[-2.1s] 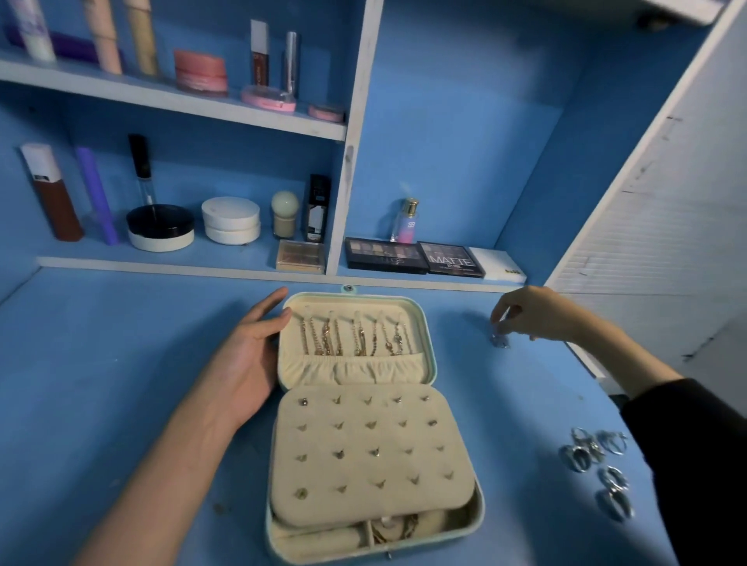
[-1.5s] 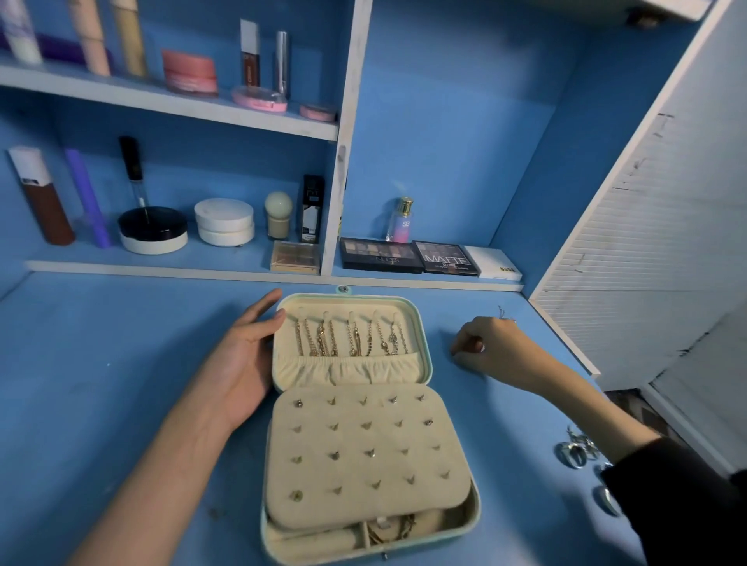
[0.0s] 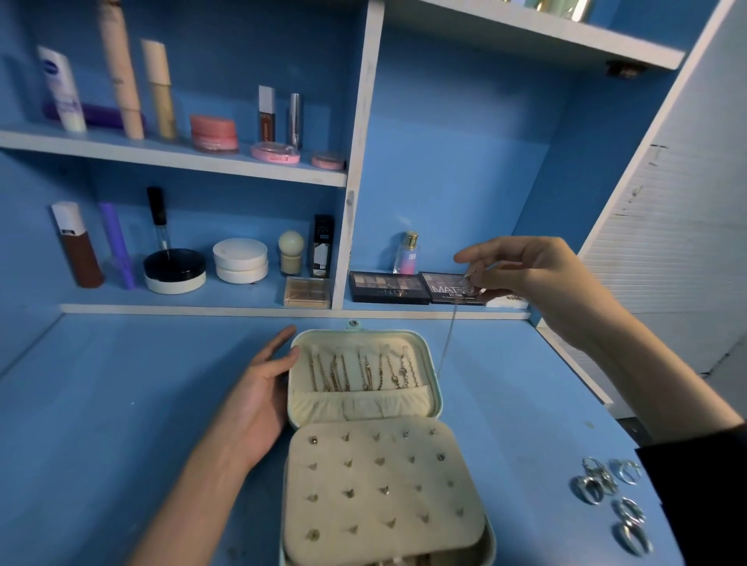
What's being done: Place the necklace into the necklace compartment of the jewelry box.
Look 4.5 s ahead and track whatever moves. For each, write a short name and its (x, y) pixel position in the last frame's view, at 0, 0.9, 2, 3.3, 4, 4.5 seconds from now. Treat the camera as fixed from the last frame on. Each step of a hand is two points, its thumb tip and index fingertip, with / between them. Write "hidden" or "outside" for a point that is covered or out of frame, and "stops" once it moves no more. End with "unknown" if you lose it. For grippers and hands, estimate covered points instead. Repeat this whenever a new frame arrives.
thin silver chain necklace: (455, 308) (459, 306) (424, 268) (383, 412) (374, 382) (364, 380)
right hand: (472, 277)/(457, 263) (478, 255)/(461, 226) (413, 213)/(402, 160) (398, 401)/(362, 383) (383, 360)/(359, 358) (373, 380)/(378, 387)

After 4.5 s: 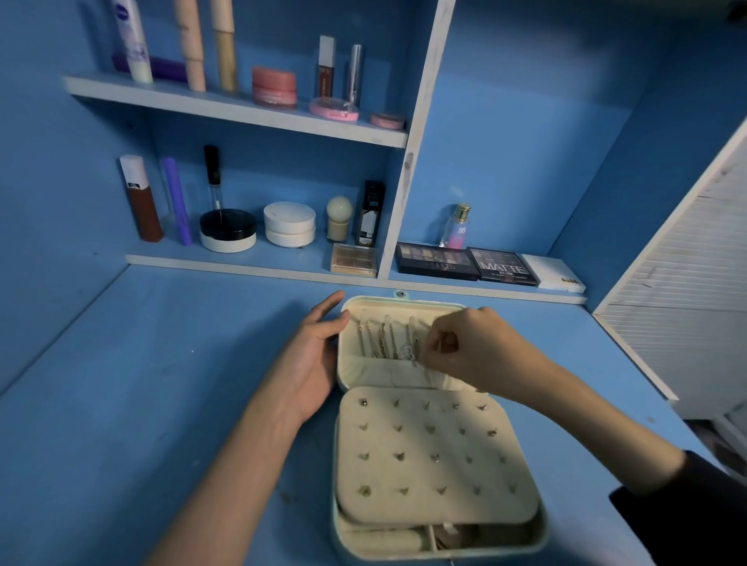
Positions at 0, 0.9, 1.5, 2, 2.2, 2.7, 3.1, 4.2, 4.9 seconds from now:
right hand: (423, 350)/(427, 358) (430, 368)/(423, 372) (427, 366)/(399, 339) (426, 368)/(407, 334) (424, 366)/(406, 346) (425, 369)/(407, 363) (424, 370)/(410, 340) (425, 372)/(417, 377) (471, 328)/(442, 331)

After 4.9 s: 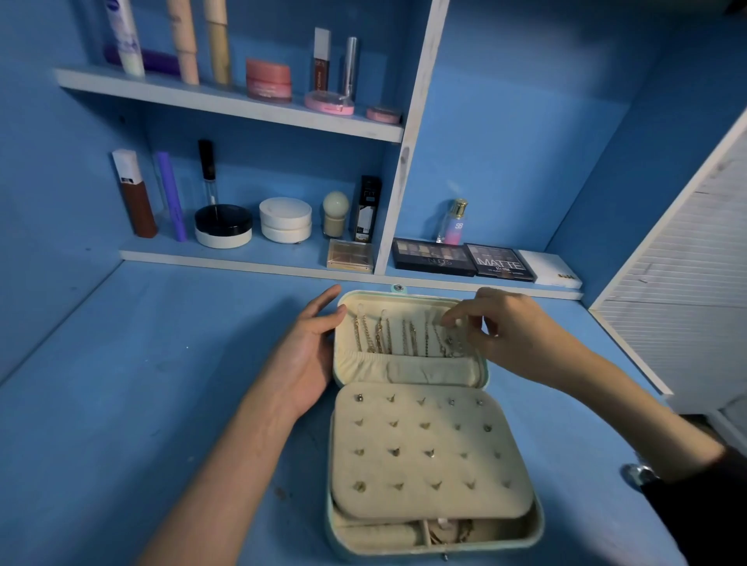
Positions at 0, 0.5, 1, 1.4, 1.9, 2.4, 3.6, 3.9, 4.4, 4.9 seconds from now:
right hand: (467, 323)/(438, 326) (457, 342)/(425, 331) (477, 330)/(450, 331) (476, 344)/(455, 348) (475, 345)/(449, 354) (411, 336)/(373, 329) (412, 341)/(381, 340) (411, 345)/(369, 341) (406, 343)/(378, 347) (446, 299)/(434, 284)

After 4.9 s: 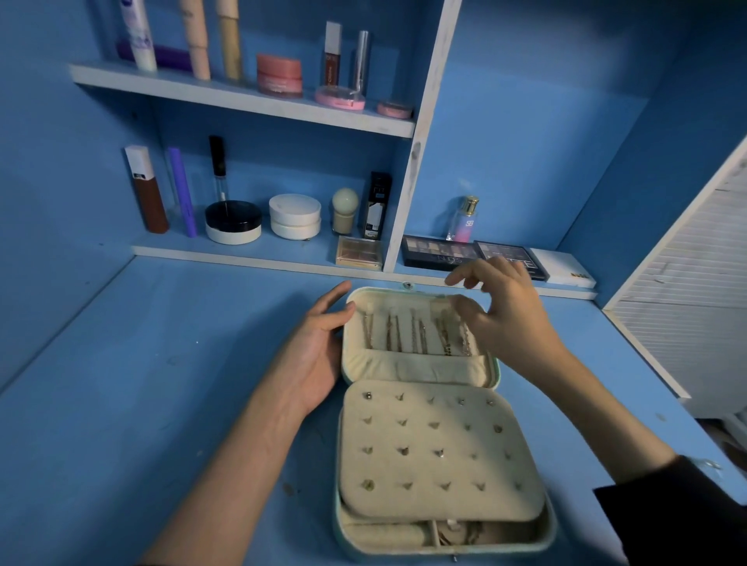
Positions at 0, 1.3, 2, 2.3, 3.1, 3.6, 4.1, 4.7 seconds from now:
left hand: (360, 305)/(361, 276) (362, 300)/(374, 271) stops
right hand: (456, 297)/(444, 281) (449, 328)/(463, 282) (473, 312)/(471, 291) (440, 358)/(442, 354) (444, 356)/(439, 320) (447, 338)/(447, 325) (444, 294)/(449, 294) (413, 292)/(424, 283)

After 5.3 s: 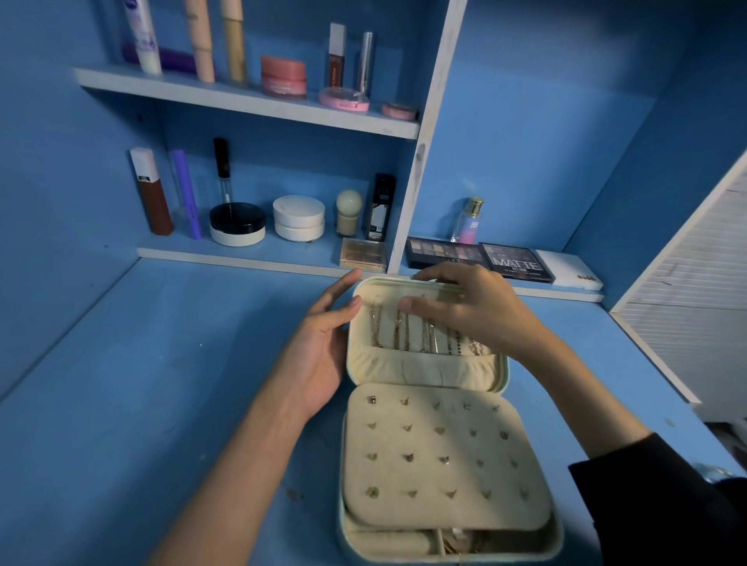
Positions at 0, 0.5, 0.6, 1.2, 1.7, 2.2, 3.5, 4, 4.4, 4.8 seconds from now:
mint green jewelry box with hinged earring panel: (439, 420) (439, 420) (438, 420) (436, 426) (432, 426) (443, 437) (436, 419) (439, 420) (440, 422) (442, 434)
left hand: (368, 305)/(374, 266) (367, 305)/(373, 266) (369, 304)/(375, 265) (361, 314)/(378, 296) (352, 321)/(355, 296) (340, 350)/(367, 326) (350, 347)/(359, 316) (370, 365)/(365, 322) (372, 375)/(359, 342) (375, 386)/(360, 378)
right hand: (398, 296)/(409, 279) (395, 277)/(421, 260) (395, 277)/(421, 262) (495, 364)/(486, 362) (532, 461)/(511, 421) (543, 441)/(536, 427) (497, 340)/(496, 344) (498, 343)/(497, 343) (507, 346)/(509, 346) (531, 385)/(537, 387)

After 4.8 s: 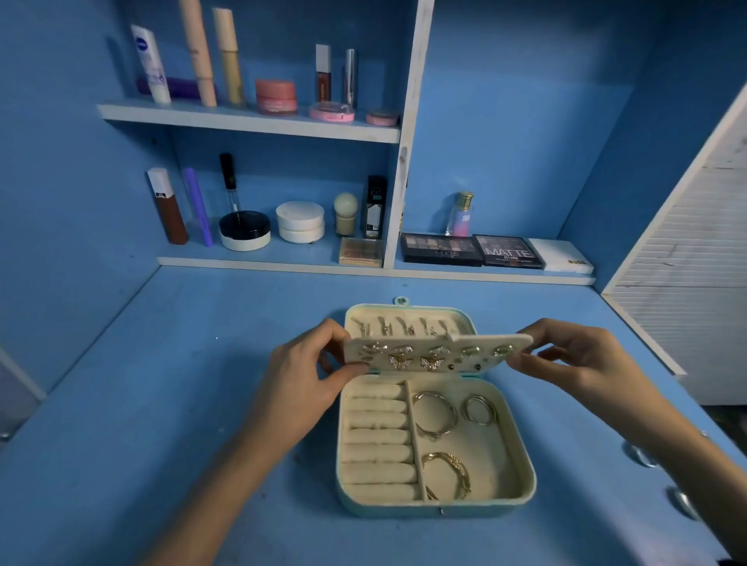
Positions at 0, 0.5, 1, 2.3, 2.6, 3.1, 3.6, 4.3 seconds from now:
left hand: (369, 366)/(353, 358) (350, 376)/(351, 370) (351, 376)/(350, 373) (353, 378)/(350, 376) (354, 373)/(350, 368) (370, 369)/(351, 353) (368, 353)/(353, 327) (350, 336)/(346, 319)
right hand: (506, 358)/(509, 358) (412, 335)/(402, 335) (364, 363)/(364, 365) (360, 364)/(358, 368) (392, 338)/(385, 337) (514, 371)/(499, 361) (498, 347)/(493, 348) (480, 342)/(479, 340)

